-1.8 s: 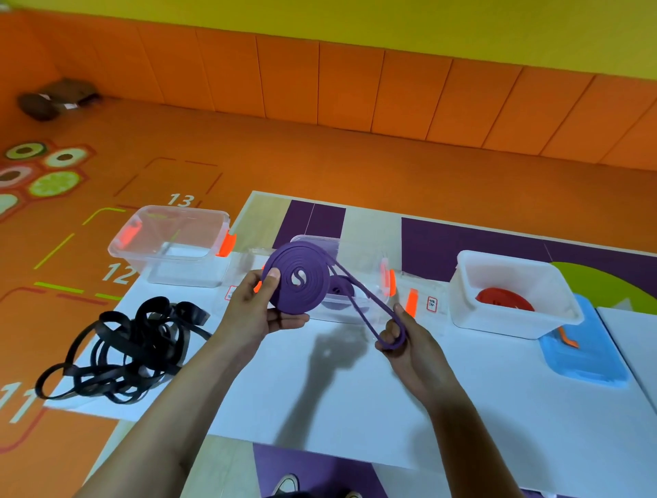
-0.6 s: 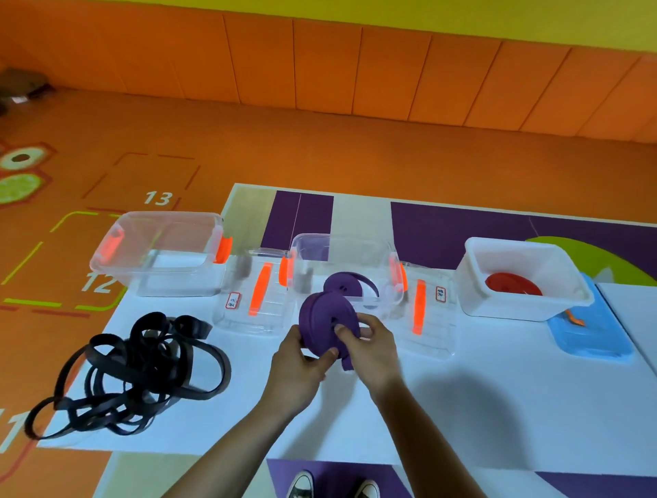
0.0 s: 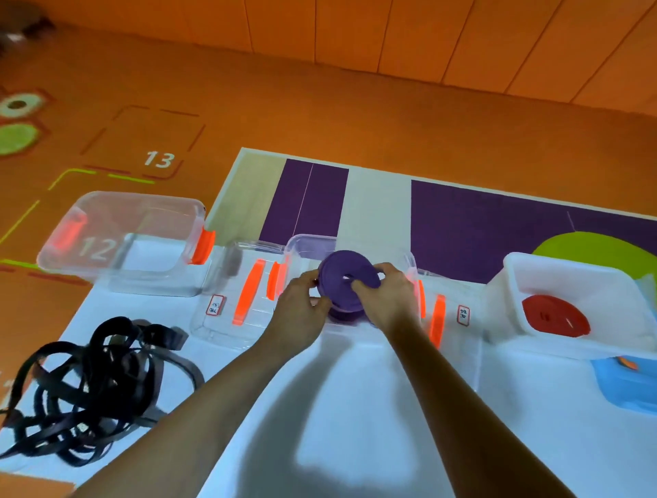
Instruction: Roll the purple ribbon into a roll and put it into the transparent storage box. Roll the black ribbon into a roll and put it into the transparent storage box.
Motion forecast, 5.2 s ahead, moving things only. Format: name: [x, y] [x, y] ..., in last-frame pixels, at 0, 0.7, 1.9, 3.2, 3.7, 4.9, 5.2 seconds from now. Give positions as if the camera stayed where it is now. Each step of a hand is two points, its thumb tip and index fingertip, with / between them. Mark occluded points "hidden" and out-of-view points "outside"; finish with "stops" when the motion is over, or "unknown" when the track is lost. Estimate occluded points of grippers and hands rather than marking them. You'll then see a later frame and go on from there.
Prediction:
wide black ribbon: [118, 372] [118, 372] [118, 372] [91, 375] [119, 372] [109, 317] [134, 350]
left hand: [329, 294]/[333, 277] [329, 295]/[330, 302] [209, 448]/[215, 426] [64, 471]/[86, 415] [86, 430]/[85, 368] outside outside
right hand: [351, 280]/[366, 272] [354, 295]/[362, 285] [253, 381]/[245, 359] [167, 342]/[154, 325] [109, 335]/[76, 308] [154, 373]/[182, 354] [210, 362]/[211, 339]

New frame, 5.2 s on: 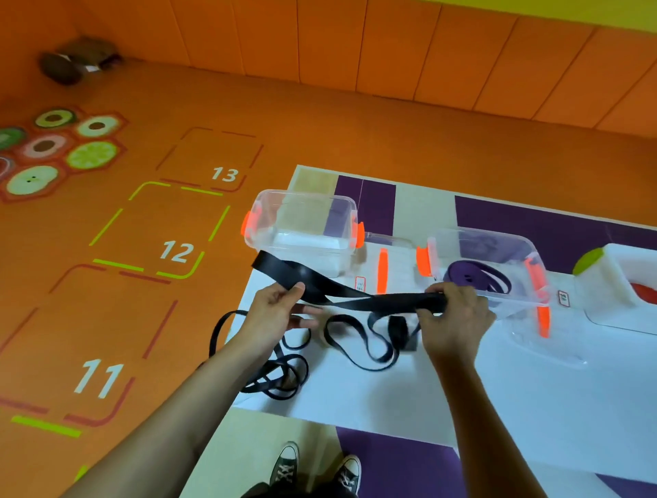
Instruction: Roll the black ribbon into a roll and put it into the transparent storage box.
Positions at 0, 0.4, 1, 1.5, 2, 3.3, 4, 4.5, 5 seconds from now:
wide black ribbon: [364, 302] [409, 297] [470, 301] [371, 354] [361, 343] [333, 304] [349, 300] [320, 298] [329, 318]
left hand: [301, 283]/[303, 297] [284, 247]/[299, 251] [301, 248]/[315, 249] [333, 288]/[347, 294] [347, 311]/[352, 312] [321, 280]/[328, 258] [319, 304]/[324, 278] [311, 290]/[316, 295] [329, 321]/[327, 311]
right hand: [427, 313]/[430, 294] [506, 353]/[505, 321] [636, 293]/[639, 296] [444, 378]/[462, 332] [343, 296]/[338, 288] [325, 337]/[313, 294] [358, 312]/[343, 300] [316, 326]/[319, 272] [332, 318]/[307, 286]

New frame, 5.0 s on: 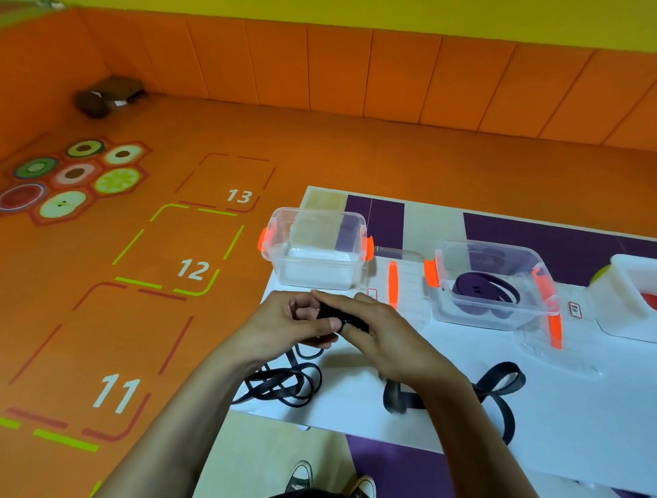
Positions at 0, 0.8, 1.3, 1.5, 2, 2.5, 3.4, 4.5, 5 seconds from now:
wide black ribbon: [337, 316] [339, 305] [346, 290] [338, 281] [342, 302] [347, 277] [350, 290] [363, 274] [362, 276]
left hand: [337, 322]/[334, 315] [353, 313]/[355, 301] [351, 299]/[353, 286] [347, 284]/[349, 277] [338, 308]/[339, 293] [340, 291]/[341, 274] [345, 298]/[344, 277] [352, 282]/[356, 265] [349, 285]/[349, 268]
right hand: [339, 320]/[316, 290] [338, 320]/[324, 271] [336, 309]/[345, 260] [336, 298]/[342, 260] [339, 315]/[337, 270] [353, 286]/[347, 267] [357, 293]/[357, 280] [371, 293]/[367, 275] [375, 293]/[368, 276]

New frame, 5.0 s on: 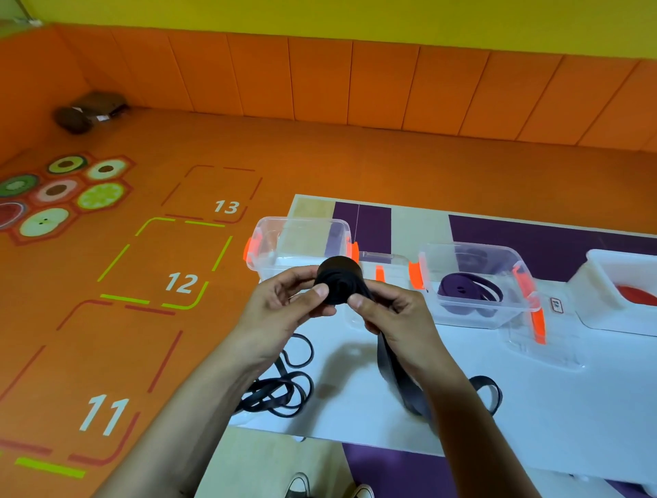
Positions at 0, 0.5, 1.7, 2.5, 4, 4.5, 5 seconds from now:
wide black ribbon: [339, 279] [331, 296] [324, 298] [330, 296] [317, 268] [284, 243] [230, 233]
left hand: [326, 289]/[326, 272] [327, 307]/[330, 273] [328, 306]/[330, 286] [328, 295]/[326, 276] [306, 259]/[307, 244] [269, 233]/[272, 224] [211, 224]/[211, 224]
right hand: [353, 296]/[346, 279] [340, 304]/[334, 287] [333, 309]/[327, 291] [341, 307]/[340, 286] [369, 323]/[358, 314] [412, 405]/[417, 404] [408, 451]/[419, 426]

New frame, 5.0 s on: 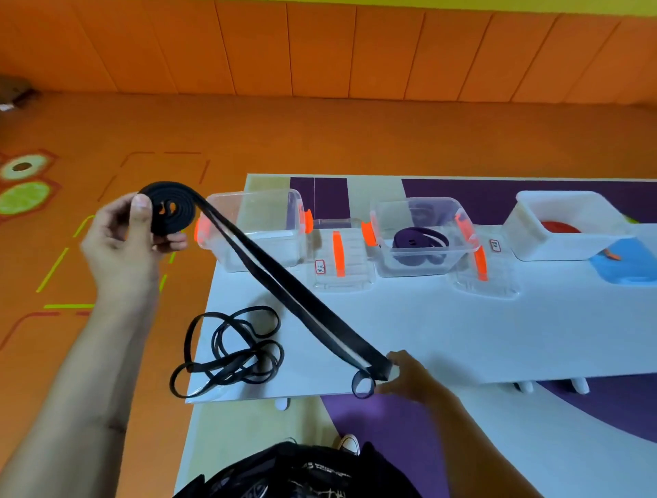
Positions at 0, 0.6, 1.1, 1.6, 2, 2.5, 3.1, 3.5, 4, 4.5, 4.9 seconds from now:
wide black ribbon: [167, 208] [171, 217] [251, 242] [273, 241] [286, 256] [283, 235] [277, 251] [277, 228] [279, 245] [280, 242] [293, 246]
left hand: [140, 196]/[142, 197] [141, 207]/[144, 203] [235, 233]/[238, 219] [255, 236]/[258, 221] [268, 255]/[269, 240] [258, 230]/[265, 219] [277, 250]/[282, 230] [260, 226]/[259, 214] [266, 240]/[263, 213] [264, 237]/[262, 229] [276, 252]/[275, 244]
right hand: [375, 393]/[383, 371] [427, 351]/[433, 353] [387, 332]/[395, 311] [282, 243]/[280, 236] [294, 261]/[289, 247] [300, 247]/[296, 236] [287, 252]/[282, 243] [298, 243]/[296, 235] [296, 248]/[288, 237] [301, 257]/[299, 249] [311, 244]/[304, 236]

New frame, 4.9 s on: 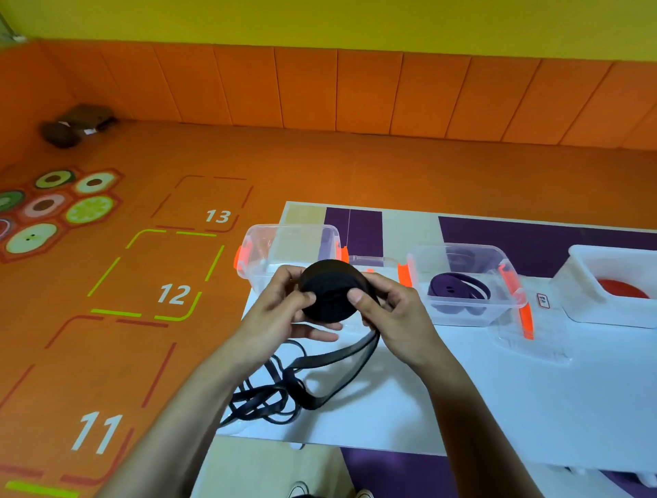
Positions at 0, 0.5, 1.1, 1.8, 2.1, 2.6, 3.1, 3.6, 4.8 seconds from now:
wide black ribbon: [332, 292] [317, 313] [319, 288] [324, 293] [324, 289] [322, 315] [325, 292] [309, 325] [276, 247]
left hand: [314, 296]/[314, 287] [311, 306]/[314, 290] [296, 301]/[295, 282] [299, 291]/[299, 280] [303, 298]/[301, 290] [308, 309]/[304, 300] [306, 295]/[305, 294] [293, 307]/[297, 308] [255, 255]/[253, 247]
right hand: [350, 292]/[343, 281] [329, 314]/[328, 301] [338, 295]/[335, 281] [341, 298]/[338, 284] [344, 290]/[337, 282] [331, 309]/[332, 300] [341, 287]/[334, 295] [317, 311]/[323, 320] [280, 249]/[291, 234]

